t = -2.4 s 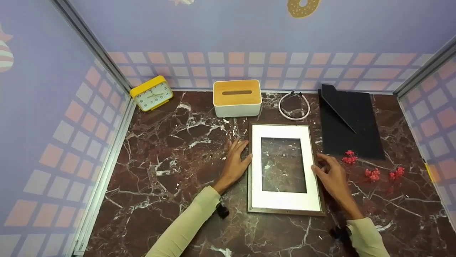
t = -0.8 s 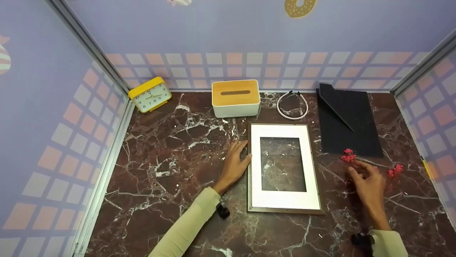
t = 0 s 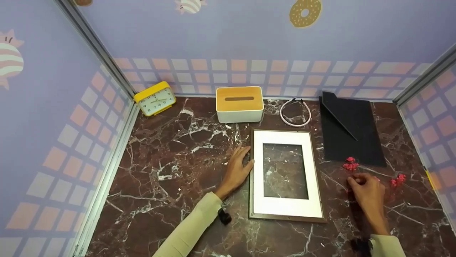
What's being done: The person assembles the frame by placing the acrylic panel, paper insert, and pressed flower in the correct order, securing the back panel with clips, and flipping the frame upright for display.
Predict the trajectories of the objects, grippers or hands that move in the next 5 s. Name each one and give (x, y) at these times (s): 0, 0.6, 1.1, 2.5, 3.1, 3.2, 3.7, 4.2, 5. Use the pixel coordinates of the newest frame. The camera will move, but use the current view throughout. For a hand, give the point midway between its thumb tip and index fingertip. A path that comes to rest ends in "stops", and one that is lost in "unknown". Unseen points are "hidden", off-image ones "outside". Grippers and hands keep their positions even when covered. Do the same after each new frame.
red dried flower sprig: (350, 164) (348, 162) (340, 155) (297, 141) (280, 145) (278, 145) (271, 147) stops
right hand: (349, 174) (348, 173) (344, 167) (301, 153) (286, 156) (284, 156) (276, 158) (274, 159) (280, 157)

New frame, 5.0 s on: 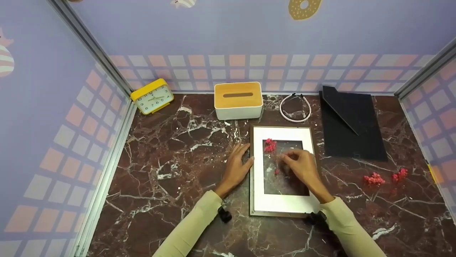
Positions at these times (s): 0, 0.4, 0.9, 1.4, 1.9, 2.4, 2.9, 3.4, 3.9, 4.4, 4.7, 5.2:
right hand: (280, 154) (295, 152) (316, 151) (341, 151) (369, 154) (394, 163) (399, 171) (403, 180) (397, 181) (396, 182) (396, 181) (395, 173)

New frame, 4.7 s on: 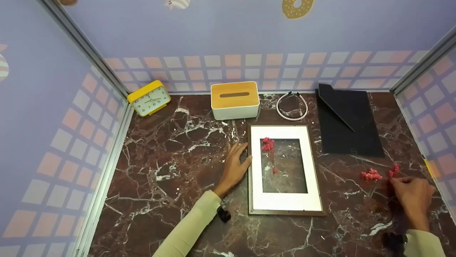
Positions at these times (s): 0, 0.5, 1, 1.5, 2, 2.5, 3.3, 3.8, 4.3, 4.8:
red dried flower sprig: (393, 171) (393, 162) (371, 148) (350, 141) (333, 138) (317, 138) (300, 142) (289, 144) (283, 145) (280, 145)
right hand: (393, 177) (392, 169) (370, 154) (351, 148) (334, 145) (318, 145) (302, 149) (292, 151) (286, 151) (281, 149)

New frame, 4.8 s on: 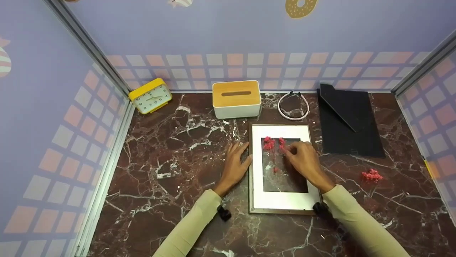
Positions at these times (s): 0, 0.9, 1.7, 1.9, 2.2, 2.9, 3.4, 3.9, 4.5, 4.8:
right hand: (282, 149) (282, 149) (305, 146) (314, 145) (330, 146) (365, 157) (374, 166) (375, 171) (366, 173) (367, 173)

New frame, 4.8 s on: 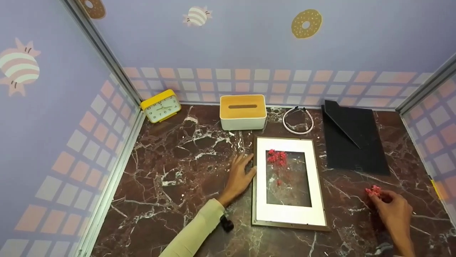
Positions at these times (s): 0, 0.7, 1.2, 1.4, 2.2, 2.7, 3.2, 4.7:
red dried flower sprig: (373, 191) (376, 190) (371, 183) (366, 179) (347, 164) (328, 160) (313, 160) (298, 161)
right hand: (372, 190) (374, 185) (368, 178) (364, 175) (343, 164) (326, 160) (310, 160) (302, 156)

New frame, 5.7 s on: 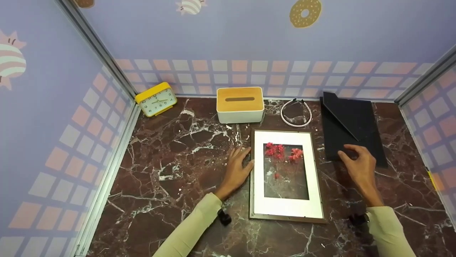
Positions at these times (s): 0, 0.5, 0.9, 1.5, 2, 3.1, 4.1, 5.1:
right hand: (339, 146) (357, 145) (371, 150) (379, 157) (375, 159) (374, 162) (385, 155) (394, 156)

